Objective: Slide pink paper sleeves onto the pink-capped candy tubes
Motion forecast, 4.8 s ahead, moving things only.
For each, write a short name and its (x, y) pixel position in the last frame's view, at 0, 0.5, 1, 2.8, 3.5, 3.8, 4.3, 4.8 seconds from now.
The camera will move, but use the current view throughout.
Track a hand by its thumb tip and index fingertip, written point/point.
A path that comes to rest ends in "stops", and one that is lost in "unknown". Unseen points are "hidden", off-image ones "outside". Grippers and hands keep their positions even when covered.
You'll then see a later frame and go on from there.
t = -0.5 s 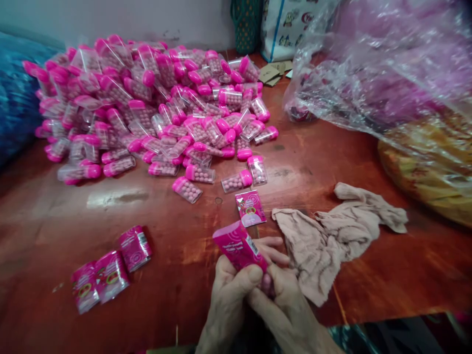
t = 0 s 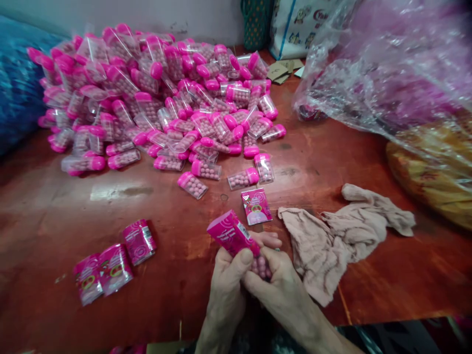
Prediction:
pink printed sleeve: (232, 235) (229, 228) (229, 230) (243, 230) (248, 229) (274, 235) (287, 241) (294, 229)
pink-capped candy tube: (254, 261) (253, 251) (252, 255) (263, 255) (255, 260) (265, 257) (264, 255) (270, 252)
left hand: (251, 246)/(261, 242) (242, 236)/(257, 234) (246, 238)/(255, 242) unknown
right hand: (241, 267)/(242, 272) (240, 257)/(242, 266) (239, 264)/(236, 266) (250, 258)/(260, 283) (272, 246)/(269, 238) (280, 233)/(275, 252) (258, 245)/(261, 260) (282, 233)/(277, 239)

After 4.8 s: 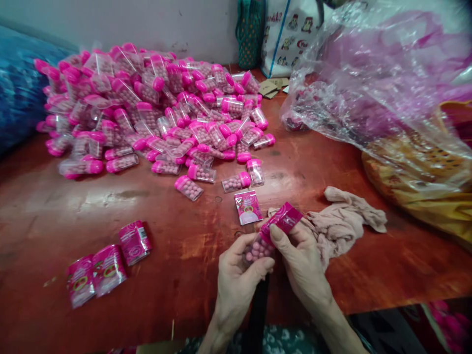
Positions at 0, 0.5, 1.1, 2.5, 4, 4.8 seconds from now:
pink printed sleeve: (280, 224) (277, 238) (280, 227) (270, 223) stops
pink-capped candy tube: (260, 247) (250, 251) (256, 245) (250, 244) stops
left hand: (273, 254)/(268, 239) (257, 254)/(260, 247) (266, 248)/(266, 246) (262, 245)/(263, 236) (261, 247)/(261, 244) (260, 247)/(260, 244)
right hand: (270, 228)/(266, 234) (248, 247)/(249, 241) (258, 235)/(256, 240) (249, 234)/(249, 237) stops

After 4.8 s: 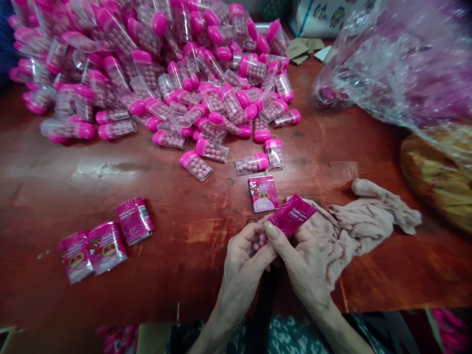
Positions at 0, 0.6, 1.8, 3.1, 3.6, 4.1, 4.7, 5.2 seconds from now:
pink printed sleeve: (292, 216) (292, 216) (291, 217) (297, 216) (281, 209) (299, 212) (324, 205) (317, 201)
pink-capped candy tube: (264, 239) (264, 238) (263, 239) (271, 236) (269, 233) (281, 232) (309, 239) (305, 232)
left hand: (280, 241)/(278, 237) (280, 241)/(279, 237) (280, 241)/(280, 230) (279, 240)/(279, 242) (274, 231)/(272, 235) (288, 238)/(286, 221) (315, 250)/(301, 219) (320, 245)/(301, 220)
right hand: (268, 227)/(263, 226) (267, 227)/(265, 233) (268, 227)/(264, 227) (268, 224)/(264, 233) (311, 237)/(305, 221) (319, 237)/(316, 216) (340, 224)/(315, 228) (320, 227)/(306, 242)

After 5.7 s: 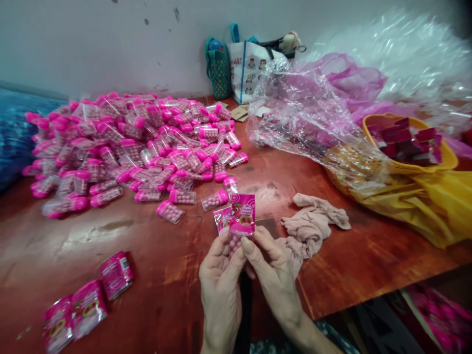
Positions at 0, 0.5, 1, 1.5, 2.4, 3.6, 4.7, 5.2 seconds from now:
pink printed sleeve: (243, 214) (240, 218) (239, 217) (231, 219) (231, 226) (223, 235) (228, 237) (227, 234)
pink-capped candy tube: (237, 240) (238, 242) (238, 242) (231, 239) (246, 247) (240, 259) (240, 259) (235, 260)
left hand: (246, 248)/(235, 233) (243, 250)/(240, 241) (245, 248)/(243, 240) (236, 248)/(231, 239) (242, 238)/(241, 233) (230, 250)/(243, 243) unknown
right hand: (245, 243)/(235, 235) (257, 244)/(246, 242) (255, 237)/(244, 234) (241, 253)/(234, 237) (246, 265)/(242, 239) (243, 267)/(234, 279) (240, 262)/(232, 281) (241, 254)/(234, 272)

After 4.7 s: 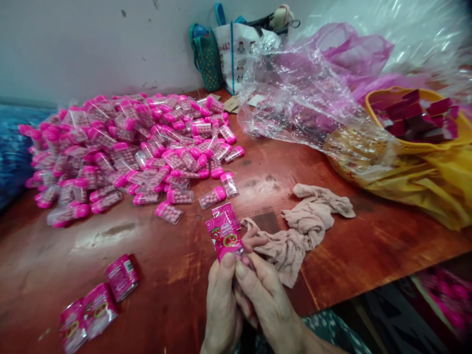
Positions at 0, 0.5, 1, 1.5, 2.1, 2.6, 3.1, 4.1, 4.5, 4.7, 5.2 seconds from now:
pink printed sleeve: (224, 235) (223, 233) (219, 235) (220, 235) (222, 232) (228, 227) (231, 227) (223, 220) (219, 221) (221, 221) (227, 221)
pink-capped candy tube: (237, 257) (232, 259) (230, 255) (234, 254) (233, 253) (230, 246) (230, 248) (228, 240) (223, 240) (224, 240) (229, 240)
right hand: (237, 261)/(231, 279) (238, 252)/(231, 270) (231, 254)/(230, 273) (229, 257)/(224, 253) (244, 254)/(233, 238) (243, 247)/(238, 249) (244, 248)/(239, 251) (242, 242)/(234, 246) (237, 239)/(231, 233) (239, 244)/(226, 237) (244, 239)/(239, 248)

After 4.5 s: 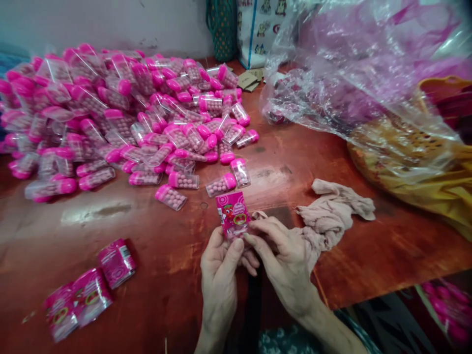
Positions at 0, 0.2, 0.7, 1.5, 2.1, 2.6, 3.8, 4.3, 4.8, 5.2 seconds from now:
pink printed sleeve: (233, 213) (235, 213) (241, 214) (241, 218) (243, 221) (241, 219) (241, 220) (221, 212) (216, 222) (214, 219)
pink-capped candy tube: (236, 234) (237, 234) (243, 235) (236, 240) (236, 242) (235, 243) (234, 244) (222, 235) (217, 246) (221, 239)
left hand: (243, 239)/(241, 234) (245, 242)/(244, 233) (247, 244)/(247, 237) (240, 245)/(228, 225) (240, 249)/(224, 229) (240, 247)/(223, 228) (240, 246)/(226, 227) (222, 236)/(221, 228) (216, 244)/(212, 230) (220, 242)/(223, 233)
right hand: (253, 236)/(247, 228) (257, 242)/(244, 233) (259, 235)/(253, 244) (255, 243)/(250, 252) (254, 245)/(249, 254) (252, 244)/(250, 254) (246, 245)/(246, 253) (261, 237)/(248, 238) (213, 259)/(211, 250) (226, 247)/(223, 253)

